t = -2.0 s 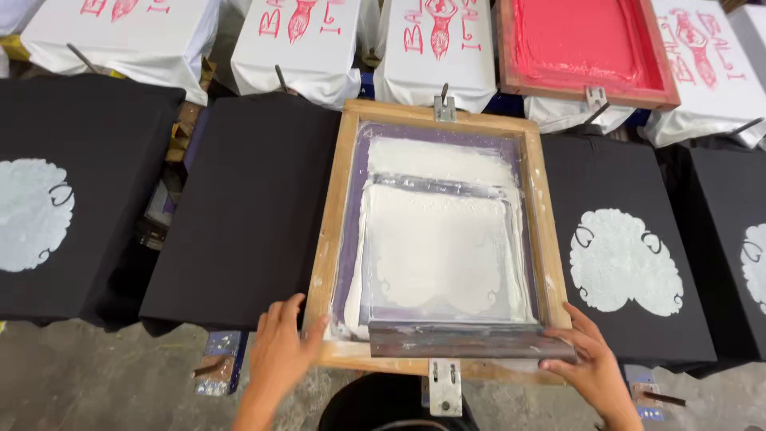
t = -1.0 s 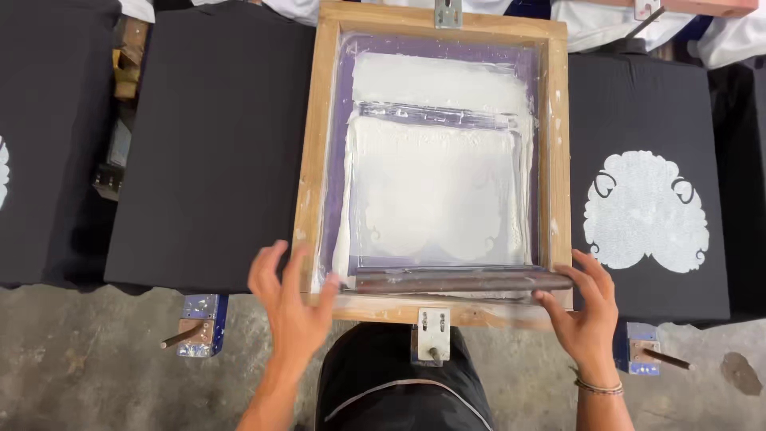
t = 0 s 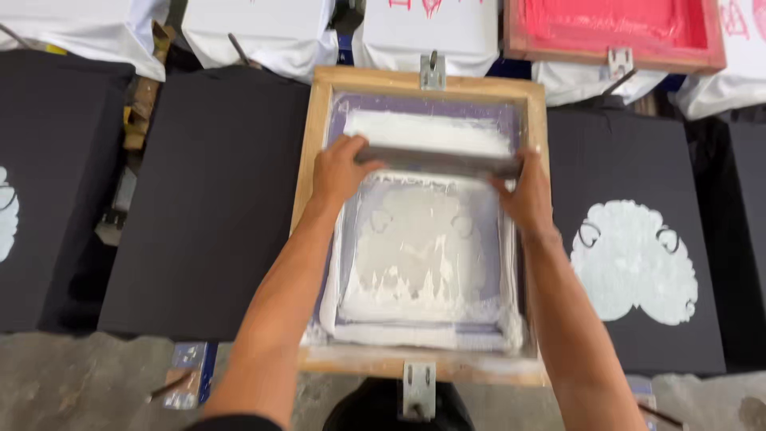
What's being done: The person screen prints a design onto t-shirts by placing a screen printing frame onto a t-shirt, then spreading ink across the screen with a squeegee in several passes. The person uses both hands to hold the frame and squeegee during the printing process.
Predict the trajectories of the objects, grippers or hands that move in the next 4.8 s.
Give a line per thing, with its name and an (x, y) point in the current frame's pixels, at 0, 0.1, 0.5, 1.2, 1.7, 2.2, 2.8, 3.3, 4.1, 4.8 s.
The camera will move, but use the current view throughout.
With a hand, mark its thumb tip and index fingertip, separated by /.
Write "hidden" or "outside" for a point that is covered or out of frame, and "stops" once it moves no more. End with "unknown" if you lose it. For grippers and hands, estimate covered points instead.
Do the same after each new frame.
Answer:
wooden screen printing frame with white ink: (425, 219) (425, 219) (425, 219) (418, 247) (399, 240) (404, 233) (407, 254) (401, 255) (395, 258) (395, 256)
dark wooden squeegee: (439, 160) (438, 177) (432, 331) (437, 360) (428, 356) (418, 332) (424, 368) (413, 378) (399, 385) (400, 385)
left hand: (387, 165)/(362, 154) (381, 181)/(354, 183) (369, 339)/(349, 321) (306, 224)/(285, 231) (272, 216)/(246, 226) (297, 209)/(275, 216) (415, 298)/(424, 259) (416, 316)/(423, 275) (444, 320)/(461, 279) (442, 295)/(452, 250)
right hand: (490, 179)/(516, 154) (494, 192)/(517, 176) (500, 345)/(520, 335) (519, 391)/(522, 364) (523, 386)/(525, 354) (502, 356)/(503, 338) (509, 396)/(512, 372) (502, 406)/(506, 380) (490, 413)/(497, 382) (490, 412)/(497, 382)

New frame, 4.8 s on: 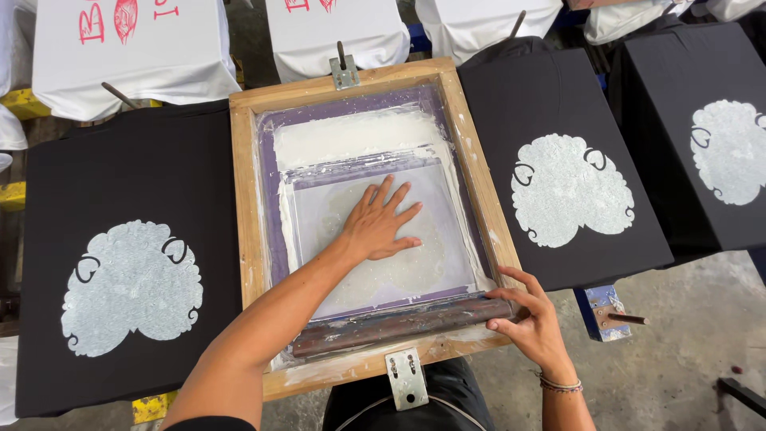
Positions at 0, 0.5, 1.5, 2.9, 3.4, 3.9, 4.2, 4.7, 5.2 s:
wooden screen printing frame with white ink: (367, 215) (369, 216) (375, 214) (378, 213) (382, 210) (383, 207) stops
dark wooden squeegee: (402, 327) (402, 328) (410, 326) (418, 322) (423, 317) (425, 313) (428, 311) stops
left hand: (420, 241)/(420, 204) (418, 233)/(417, 196) (356, 217)/(339, 177) (375, 238)/(369, 199) (366, 246)/(359, 209) (361, 240)/(352, 205) (359, 246)/(351, 210) (364, 238)/(354, 204) (368, 257)/(361, 214)
right hand: (484, 322)/(486, 299) (485, 325)/(486, 302) (490, 325)/(492, 302) (498, 320)/(497, 298) (502, 315)/(500, 294) (504, 310)/(501, 291) (506, 309)/(503, 289) stops

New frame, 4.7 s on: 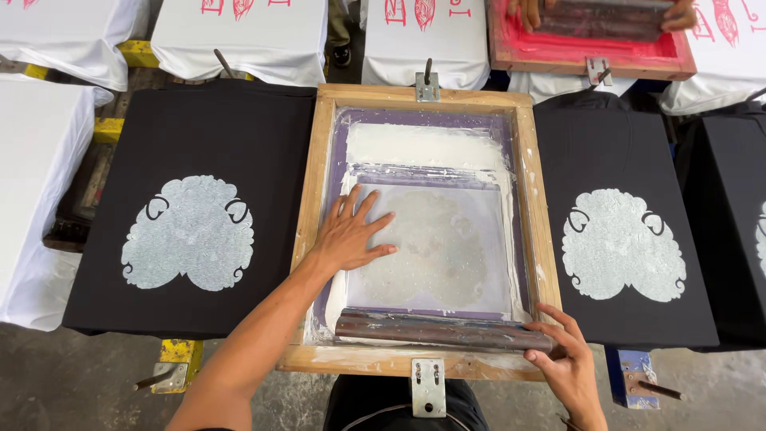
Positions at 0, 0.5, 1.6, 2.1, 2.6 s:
left hand: (396, 248)/(393, 214) (396, 267)/(398, 225) (408, 297)/(425, 270) (441, 292)/(460, 269) (460, 279)/(477, 253)

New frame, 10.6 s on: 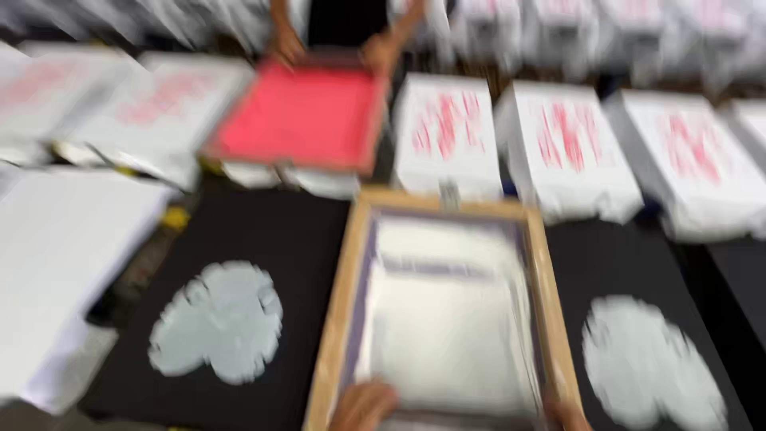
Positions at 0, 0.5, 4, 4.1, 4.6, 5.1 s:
wooden screen printing frame with white ink: (445, 317) (445, 317) (246, 319) (252, 320) (215, 316) (242, 312)
dark wooden squeegee: (461, 421) (454, 286) hidden (338, 397) (274, 422) (293, 423)
left hand: outside/(399, 393) (408, 287)/(397, 270) (169, 363)/(144, 361) (154, 360)/(132, 361) (131, 325)/(121, 318) (173, 318)/(165, 303)
right hand: (518, 417)/(531, 368) (502, 307)/(521, 279) unknown

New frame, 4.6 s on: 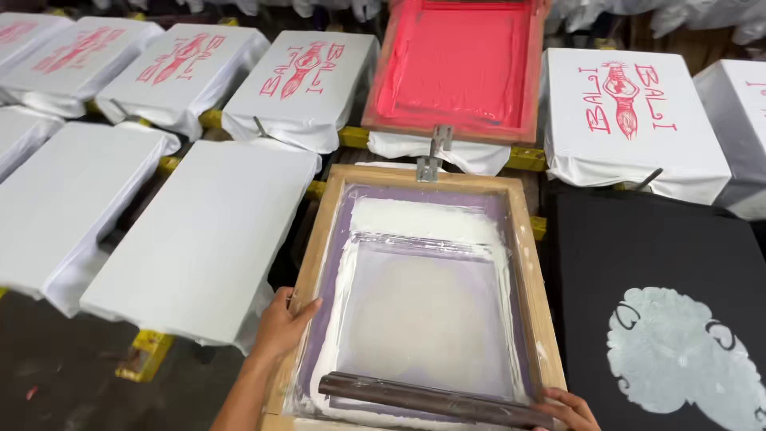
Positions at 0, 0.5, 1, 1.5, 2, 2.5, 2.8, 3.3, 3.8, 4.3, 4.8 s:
wooden screen printing frame with white ink: (419, 299) (440, 298) (450, 300) (456, 302) (455, 302) (454, 302) (452, 306) (453, 304) (449, 306) (445, 303) (435, 304)
dark wooden squeegee: (439, 401) (461, 404) (447, 421) outside (476, 367) outside outside outside outside outside outside
left hand: (318, 300)/(296, 291) (348, 294)/(325, 279) outside outside unknown
right hand: (534, 426)/(533, 405) outside/(551, 424) outside/(506, 425) outside/(424, 408) (474, 366)/(439, 353) outside outside outside outside outside outside

